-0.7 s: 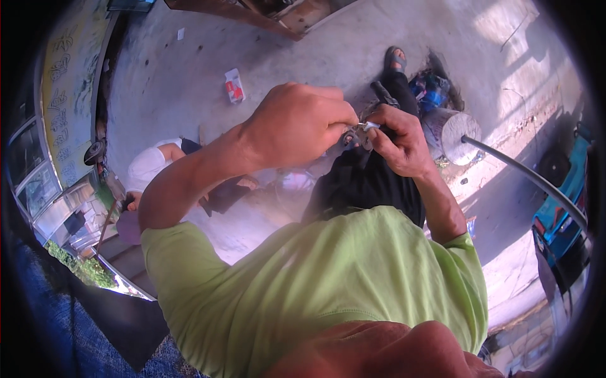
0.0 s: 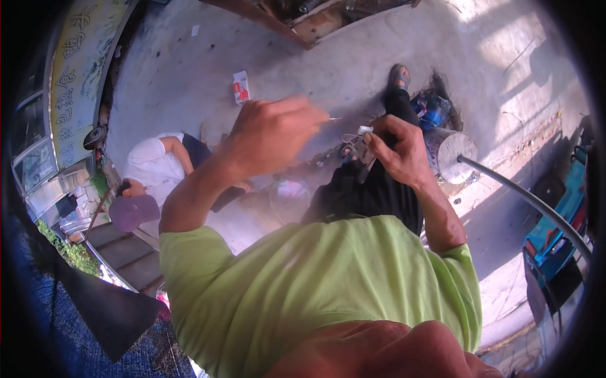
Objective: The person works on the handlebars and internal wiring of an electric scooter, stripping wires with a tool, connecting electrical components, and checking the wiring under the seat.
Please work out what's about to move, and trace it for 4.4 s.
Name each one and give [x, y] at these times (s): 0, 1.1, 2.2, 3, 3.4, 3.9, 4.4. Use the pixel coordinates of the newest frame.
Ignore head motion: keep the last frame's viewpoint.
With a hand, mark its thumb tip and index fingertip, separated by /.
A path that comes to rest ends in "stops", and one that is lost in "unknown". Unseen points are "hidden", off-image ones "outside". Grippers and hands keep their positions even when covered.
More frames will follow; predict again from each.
small white wire connector: [365, 130] [342, 114] [381, 121] [376, 115] [368, 116] [366, 108] [362, 110]
thin metal pick: [331, 119] [329, 86] [362, 126] [357, 118] [348, 120] [349, 111] [344, 111]
left hand: [307, 124]/[317, 113] [332, 105]/[335, 106] [329, 136]/[346, 121] [327, 130]/[344, 115] [316, 132]/[335, 116] [327, 120]/[340, 108] [332, 115]/[339, 107]
right hand: [372, 136]/[373, 132] [361, 119]/[363, 120] [390, 119]/[372, 118] [381, 114]/[370, 113] [372, 115]/[364, 115] [366, 112]/[363, 107] [362, 113]/[362, 108]

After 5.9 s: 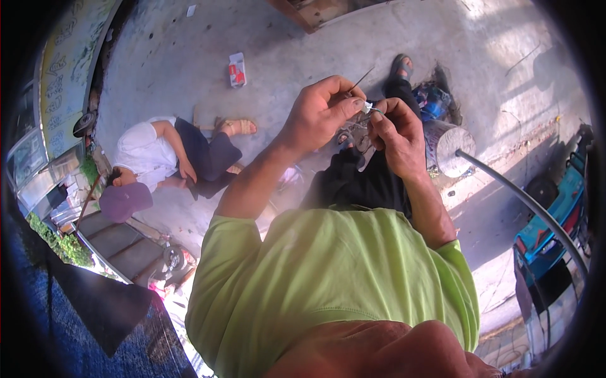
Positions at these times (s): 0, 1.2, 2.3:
small white wire connector: [366, 108] [393, 112] [392, 115]
thin metal pick: [359, 81] [381, 97] [371, 118]
left hand: [359, 104]/[361, 101] [368, 116]/[372, 103] [345, 129]/[356, 115]
right hand: [375, 113]/[374, 117] [396, 121]/[395, 117] [398, 117]/[395, 114]

